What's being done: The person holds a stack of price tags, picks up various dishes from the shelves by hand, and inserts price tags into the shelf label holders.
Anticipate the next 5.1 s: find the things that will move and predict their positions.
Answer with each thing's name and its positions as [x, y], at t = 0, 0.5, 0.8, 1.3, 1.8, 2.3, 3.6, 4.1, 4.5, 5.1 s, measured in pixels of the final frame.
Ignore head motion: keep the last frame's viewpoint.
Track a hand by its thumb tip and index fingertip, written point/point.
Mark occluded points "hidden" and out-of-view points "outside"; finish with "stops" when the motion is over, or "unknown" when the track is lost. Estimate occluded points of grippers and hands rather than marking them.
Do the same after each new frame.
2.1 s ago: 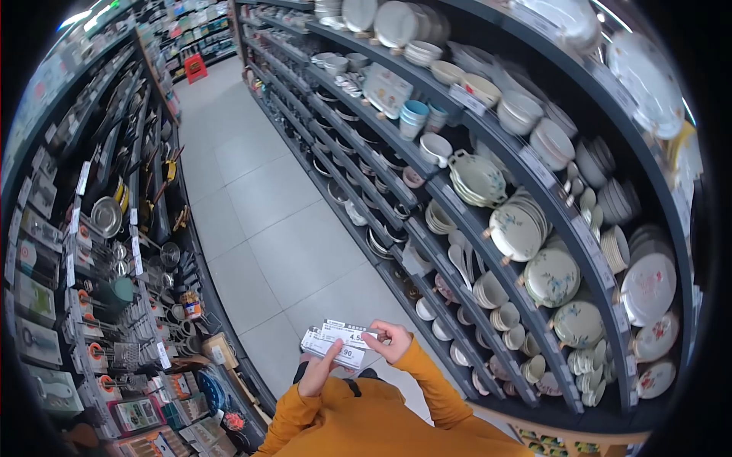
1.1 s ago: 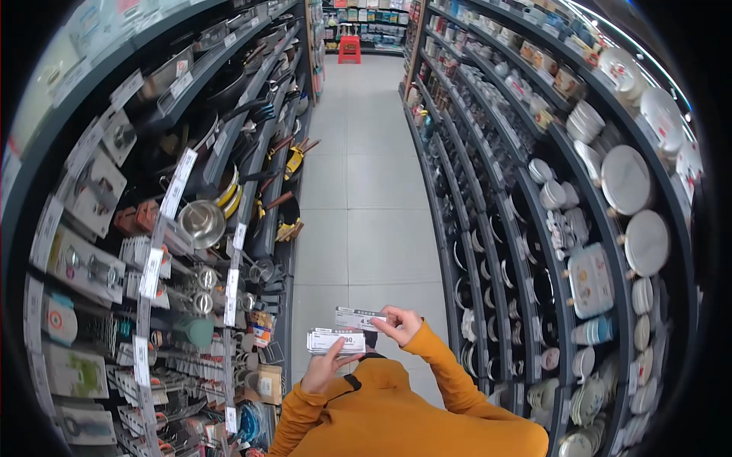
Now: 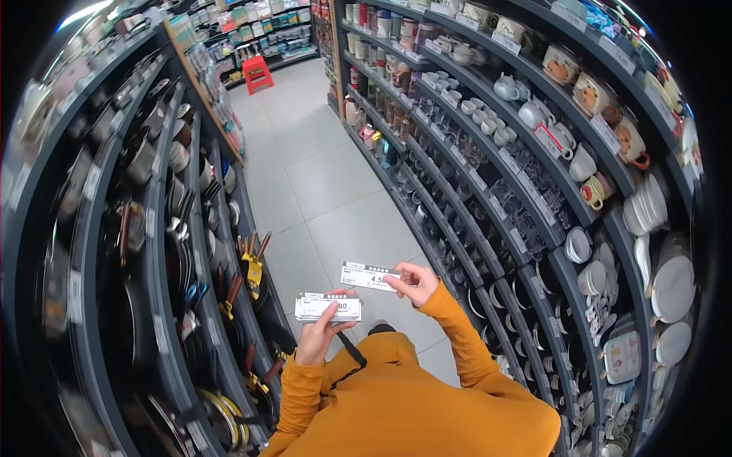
stack of white price tags: [327, 307] [326, 173] [307, 139] [280, 80] [304, 60] [316, 52] [324, 43] [327, 46] [332, 41] [334, 31]
4.50 price tag: [369, 276] [373, 125] [371, 59] [348, 36] [362, 25] [376, 21] outside stops
6.90 price tag: hidden hidden hidden hidden hidden hidden [323, 43] [327, 46] [334, 41] [342, 31]
left hand: [333, 304]/[343, 292] [333, 170]/[339, 167] [313, 136]/[318, 136] [284, 78]/[291, 79] [307, 57]/[312, 59] [319, 50]/[324, 53] [327, 42]/[330, 45] [328, 44]/[334, 48] [334, 39]/[338, 42] [341, 30]/[344, 31]
right hand: [388, 281]/[392, 284] [385, 120]/[386, 120] [374, 52]/[375, 55] [346, 28]/[348, 31] [361, 19]/[363, 20] [372, 18]/[375, 18] outside outside [342, 28]/[347, 27] [345, 33]/[351, 31]

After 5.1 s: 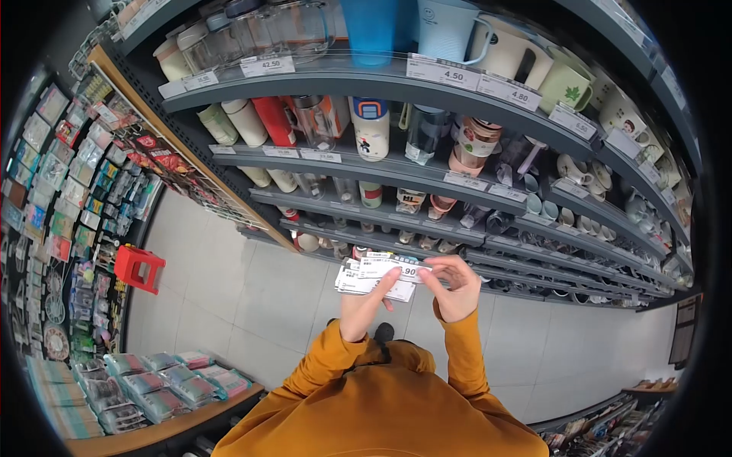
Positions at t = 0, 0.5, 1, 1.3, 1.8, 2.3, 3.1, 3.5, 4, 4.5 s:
stack of white price tags: [371, 284] [364, 286] [371, 284] [386, 289] [400, 289] [394, 287] [388, 305] [493, 387] [560, 432] [604, 384]
6.90 price tag: [392, 270] [387, 266] [397, 264] [414, 275] [431, 281] [428, 284] [419, 308] [515, 398] [564, 440] [608, 397]
left hand: [394, 273]/[394, 263] [388, 272]/[388, 265] [386, 271]/[384, 258] [399, 277]/[404, 274] [410, 278]/[415, 276] [408, 285]/[416, 270] [402, 305]/[413, 295] [507, 391]/[513, 382] [566, 438]/[568, 432] [608, 390]/[608, 387]
right hand: [420, 277]/[428, 259] [414, 273]/[420, 256] [418, 276]/[422, 259] [427, 283]/[428, 267] [443, 289]/[446, 269] [438, 290]/[439, 278] [429, 320]/[433, 306] [526, 406]/[530, 396] [561, 447]/[564, 440] [608, 401]/[609, 395]

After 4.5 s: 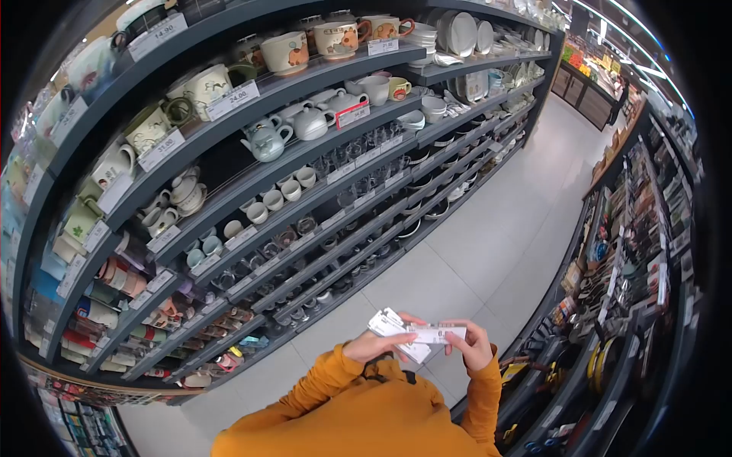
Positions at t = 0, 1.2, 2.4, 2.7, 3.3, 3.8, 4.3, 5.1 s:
stack of white price tags: [396, 334] [475, 209] [492, 206] [494, 203] [496, 200] [496, 202] [486, 204] [492, 214]
6.90 price tag: [437, 334] [413, 82] [402, 89] [401, 91] [402, 93] stops
3.80 price tag: hidden [477, 209] [493, 205] [495, 202] [498, 200] [497, 201] [484, 199] [485, 203]
left hand: [413, 335]/[423, 323] [479, 207]/[472, 197] [497, 204]/[487, 195] [498, 201]/[489, 191] [501, 198]/[492, 191] [498, 198]/[490, 192] [489, 196]/[481, 196] [494, 206]/[483, 204]
right hand: [447, 336]/[441, 327] [425, 75]/[421, 74] [413, 79]/[410, 80] [413, 80]/[407, 81] [415, 84]/[411, 83] [418, 87]/[413, 85] [486, 176]/[483, 178] [490, 194]/[484, 190]

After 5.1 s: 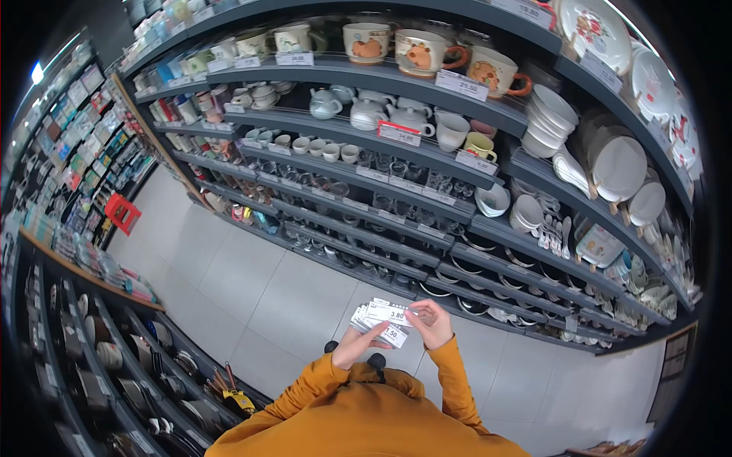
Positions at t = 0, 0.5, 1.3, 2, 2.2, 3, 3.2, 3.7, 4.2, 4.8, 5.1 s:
stack of white price tags: [377, 327] [350, 332] [232, 309] [200, 296] [201, 297] [277, 344] [355, 394] [445, 381] [481, 339] [517, 370] [525, 368]
3.80 price tag: [389, 313] [360, 313] [226, 249] [184, 238] [190, 239] [344, 363] [393, 403] [471, 381] [501, 333] [532, 353] [540, 353]
white ceramic soup spoon: hidden hidden hidden hidden hidden hidden hidden [579, 169] [579, 169] [568, 160] [564, 156]
21.50 price tag: hidden hidden [235, 312] [202, 299] [202, 300] [278, 348] [354, 403] [447, 389] [483, 344] [521, 372] [528, 371]
left hand: [386, 325]/[389, 313] [359, 328]/[362, 316] [232, 308]/[245, 300] [199, 296]/[211, 290] [200, 296]/[211, 292] [292, 337]/[299, 348] [371, 399]/[376, 395] [465, 386]/[464, 382] [499, 336]/[497, 337] [531, 357]/[528, 360] [538, 358]/[536, 360]
right hand: [407, 316]/[411, 309] [379, 315]/[379, 304] [240, 253]/[244, 245] [191, 239]/[195, 230] [197, 239]/[202, 232] [363, 375]/[365, 365] [403, 414]/[412, 405] [477, 392]/[485, 384] [559, 295]/[556, 296] [570, 174]/[570, 169] [564, 177]/[566, 171]

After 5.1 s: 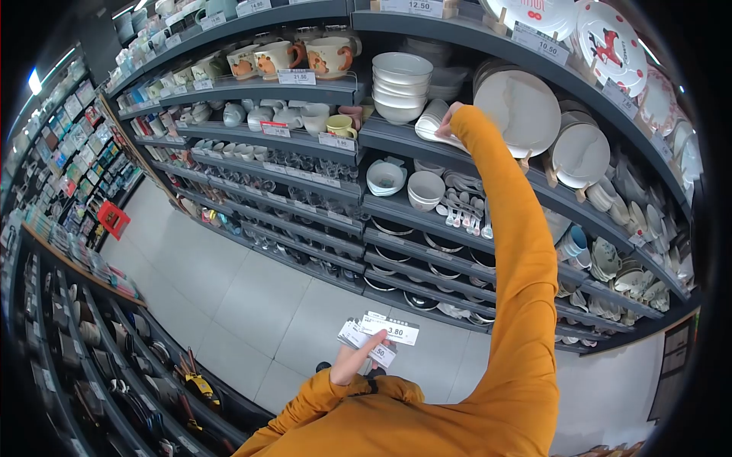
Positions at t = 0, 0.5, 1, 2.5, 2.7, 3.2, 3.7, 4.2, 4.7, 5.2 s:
stack of white price tags: [365, 343] [363, 338] [352, 326] [375, 346] [374, 351] [347, 351] [355, 352] [365, 349] [366, 327] [381, 342]
3.80 price tag: [389, 329] [387, 323] [381, 311] [400, 330] [399, 335] [372, 330] [379, 330] [391, 328] [385, 307] [412, 201]
white ceramic soup spoon: [438, 117] [433, 105] [400, 226] [436, 219] [447, 143] [433, 124] [437, 114] [444, 114] stops
21.50 price tag: [371, 347] [368, 343] [359, 330] [383, 351] [381, 356] [354, 356] [363, 356] [372, 353] [370, 330] [384, 345]
left hand: [383, 334]/[386, 338] [380, 328]/[384, 333] [371, 315]/[377, 317] [394, 334]/[400, 335] [391, 339]/[398, 341] [362, 337]/[371, 338] [371, 337]/[380, 342] [380, 333]/[388, 337] [380, 314]/[387, 312] [397, 338]/[400, 332]
right hand: [440, 138]/[446, 133] [440, 106]/[444, 104] [401, 237]/[394, 232] [449, 230]/[432, 229] [453, 154]/[451, 153] [440, 131]/[440, 128] [442, 132]/[442, 130] [445, 142]/[443, 136] [404, 315]/[403, 304] [435, 208]/[431, 199]

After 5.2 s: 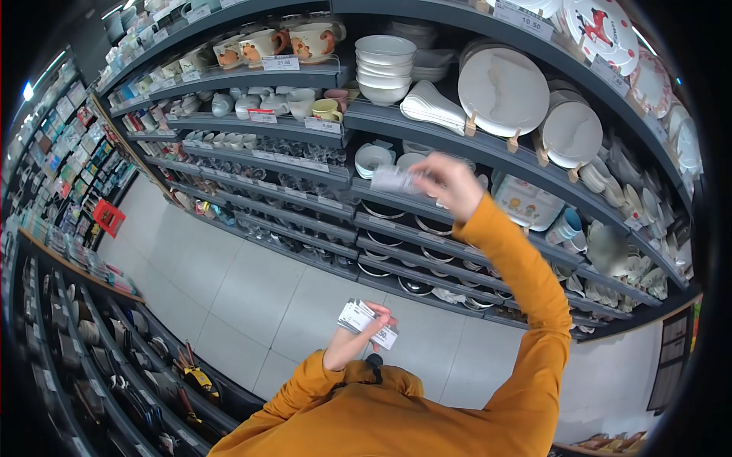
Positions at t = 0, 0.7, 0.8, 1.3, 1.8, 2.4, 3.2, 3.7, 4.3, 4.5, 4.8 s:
stack of white price tags: [367, 323] [372, 336] [372, 336] [363, 309] [366, 281] [375, 281] [390, 275] [409, 275] [461, 249] [480, 256] [531, 297]
3.80 price tag: [397, 181] [426, 106] [428, 108] [426, 119] stops
21.50 price tag: [371, 326] [376, 338] [375, 338] [370, 307] [385, 266] [395, 266] [409, 262] [434, 263] [475, 239] [495, 250] [543, 295]
left hand: [384, 318]/[387, 313] [378, 340]/[388, 319] [377, 340]/[387, 320] [372, 306]/[379, 294] [383, 269]/[388, 262] [392, 271]/[395, 261] [404, 267]/[406, 257] [422, 268]/[425, 264] [478, 247]/[482, 247] [497, 257]/[502, 253] [544, 302]/[549, 294]
right hand: [418, 184]/[414, 176] [440, 106]/[437, 101] [440, 108]/[437, 105] [436, 130]/[436, 113] [413, 277]/[414, 259] [425, 272]/[424, 259] [445, 281]/[449, 257] [456, 276]/[459, 257] [491, 256]/[494, 243] [509, 266]/[513, 255] [551, 312]/[556, 302]

